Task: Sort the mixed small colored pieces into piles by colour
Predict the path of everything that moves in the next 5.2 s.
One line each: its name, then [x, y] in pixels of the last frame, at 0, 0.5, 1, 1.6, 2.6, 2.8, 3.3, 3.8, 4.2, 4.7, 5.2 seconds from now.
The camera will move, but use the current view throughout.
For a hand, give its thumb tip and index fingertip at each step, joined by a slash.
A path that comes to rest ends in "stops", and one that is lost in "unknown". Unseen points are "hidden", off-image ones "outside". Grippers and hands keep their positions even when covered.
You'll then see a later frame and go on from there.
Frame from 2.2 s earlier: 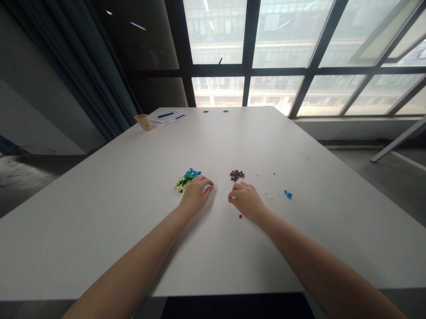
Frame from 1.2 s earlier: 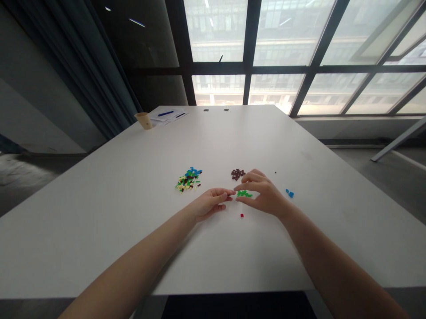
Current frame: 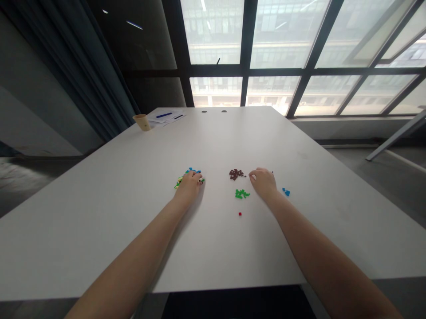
small green piece: hidden hidden hidden hidden [220, 182] [230, 185] [231, 184] [232, 184] [249, 190] [250, 193] [250, 194]
left hand: [200, 181]/[203, 179] [196, 185]/[192, 179] [181, 195]/[182, 190] [207, 183]/[206, 179] [217, 184]/[222, 183] [227, 186]/[228, 184] [231, 187]/[230, 182] [229, 185]/[230, 185] [206, 184]/[209, 184] [203, 183]/[204, 184] [204, 182]/[204, 185]
right hand: [252, 175]/[249, 177] [253, 178]/[248, 177] [253, 178]/[249, 178] [253, 178]/[248, 179] [246, 182]/[243, 183] [235, 188]/[232, 185] [235, 185]/[234, 185] [235, 185]/[233, 186] [253, 188]/[252, 190] [258, 188]/[249, 192] [258, 185]/[248, 188]

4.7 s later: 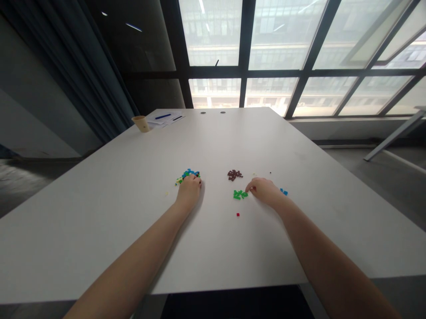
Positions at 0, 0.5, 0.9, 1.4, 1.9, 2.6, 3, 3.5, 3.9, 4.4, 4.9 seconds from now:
small brown piece: hidden hidden hidden hidden [226, 188] [223, 187] [224, 183] [224, 185] [223, 184] [248, 178] [246, 175]
left hand: [200, 183]/[201, 185] [201, 183]/[201, 186] [199, 181]/[202, 181] [196, 181]/[203, 177] [225, 190]/[222, 179] [224, 187]/[219, 174] [224, 185]/[216, 169] [225, 185]/[216, 169] [224, 185]/[217, 170] [204, 185]/[203, 181] [199, 184]/[204, 184]
right hand: [253, 189]/[246, 193] [253, 185]/[244, 188] [253, 185]/[244, 188] [253, 186]/[244, 188] [238, 186]/[231, 187] [230, 188]/[228, 188] [228, 185]/[227, 183] [228, 184]/[227, 186] [227, 184]/[225, 185] [251, 177]/[251, 180] [249, 177]/[246, 178]

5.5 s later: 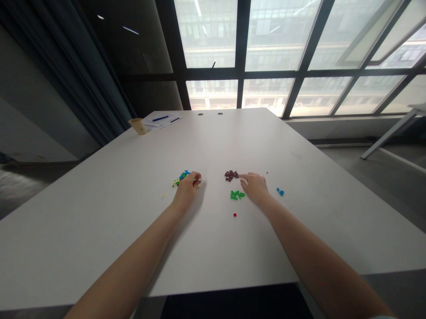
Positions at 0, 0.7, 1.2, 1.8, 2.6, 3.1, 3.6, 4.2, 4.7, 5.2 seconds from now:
small pale yellow piece: hidden hidden [222, 187] [226, 191] [253, 177] [252, 176] [252, 176] hidden hidden hidden
small pale yellow piece: hidden hidden hidden hidden hidden hidden hidden [200, 194] [216, 191] [217, 191]
left hand: [199, 180]/[202, 177] [211, 192]/[212, 188] [219, 184]/[223, 187] [223, 190]/[226, 194] [191, 197]/[192, 194] [189, 191]/[193, 194] [192, 191]/[196, 193] [199, 195]/[200, 196] [217, 192]/[217, 192] [218, 193]/[215, 187]
right hand: [242, 180]/[239, 177] [237, 183]/[233, 183] [237, 181]/[233, 182] [229, 186]/[222, 184] [254, 176]/[255, 177] [254, 176]/[255, 177] [257, 174]/[255, 175] [254, 174]/[252, 176] [232, 186]/[229, 187] [222, 193]/[218, 190]

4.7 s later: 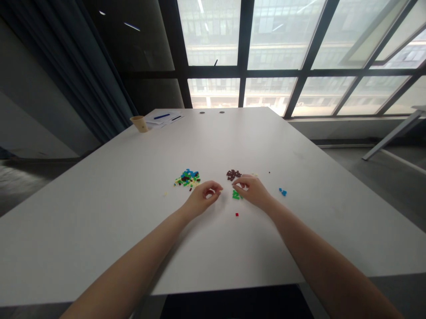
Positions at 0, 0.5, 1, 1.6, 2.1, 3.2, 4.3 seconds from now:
small pale yellow piece: [220, 191] [221, 192] [223, 192] [260, 176] [258, 176] hidden hidden
left hand: [221, 192]/[221, 192] [223, 193]/[219, 187] [223, 193]/[219, 187] [197, 188]/[196, 184] [195, 186]/[200, 187] [220, 194]/[221, 191] [218, 191]/[221, 189]
right hand: [236, 186]/[233, 187] [226, 194]/[222, 190] [226, 192]/[224, 193] [262, 176]/[262, 177] [264, 176]/[258, 175] [225, 192]/[221, 190] [226, 191]/[223, 191]

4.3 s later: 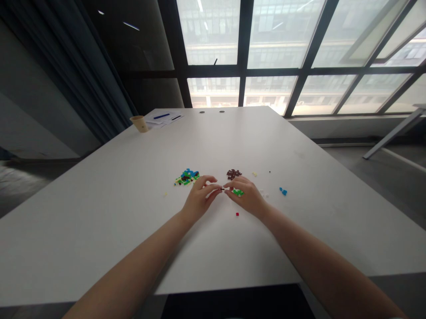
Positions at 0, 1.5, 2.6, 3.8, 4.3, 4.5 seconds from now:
small brown piece: [222, 190] [239, 174] [238, 175] hidden hidden hidden
small pale yellow piece: hidden [221, 188] [254, 174] hidden [254, 174] [254, 174]
small pale yellow piece: hidden hidden hidden [209, 184] [223, 189] [224, 188]
left hand: [219, 191]/[222, 189] [221, 186]/[221, 186] [207, 189]/[210, 187] [208, 185]/[211, 183] [224, 190]/[221, 180] [223, 190]/[221, 181]
right hand: [227, 191]/[224, 191] [246, 177]/[240, 175] [254, 175]/[253, 173] [250, 177]/[245, 177] [226, 190]/[225, 190] [227, 189]/[225, 189]

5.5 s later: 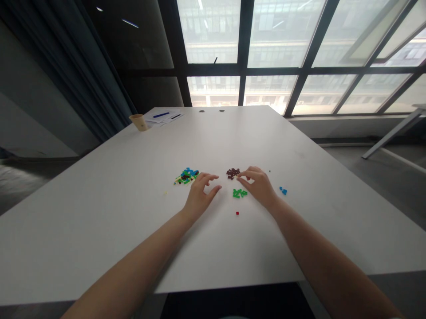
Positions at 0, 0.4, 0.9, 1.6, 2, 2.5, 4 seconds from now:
small pale yellow piece: [238, 176] [263, 176] [259, 176] hidden hidden hidden hidden
left hand: [218, 186]/[218, 179] [199, 184]/[200, 177] [200, 184]/[201, 182] [199, 183]/[202, 181] [201, 184]/[203, 186] [200, 184]/[201, 186] [221, 188]/[221, 184]
right hand: [240, 178]/[239, 178] [265, 175]/[265, 176] [264, 176]/[261, 176] [258, 174]/[255, 174] [256, 176]/[252, 175] [254, 176]/[250, 176] [228, 188]/[227, 185]

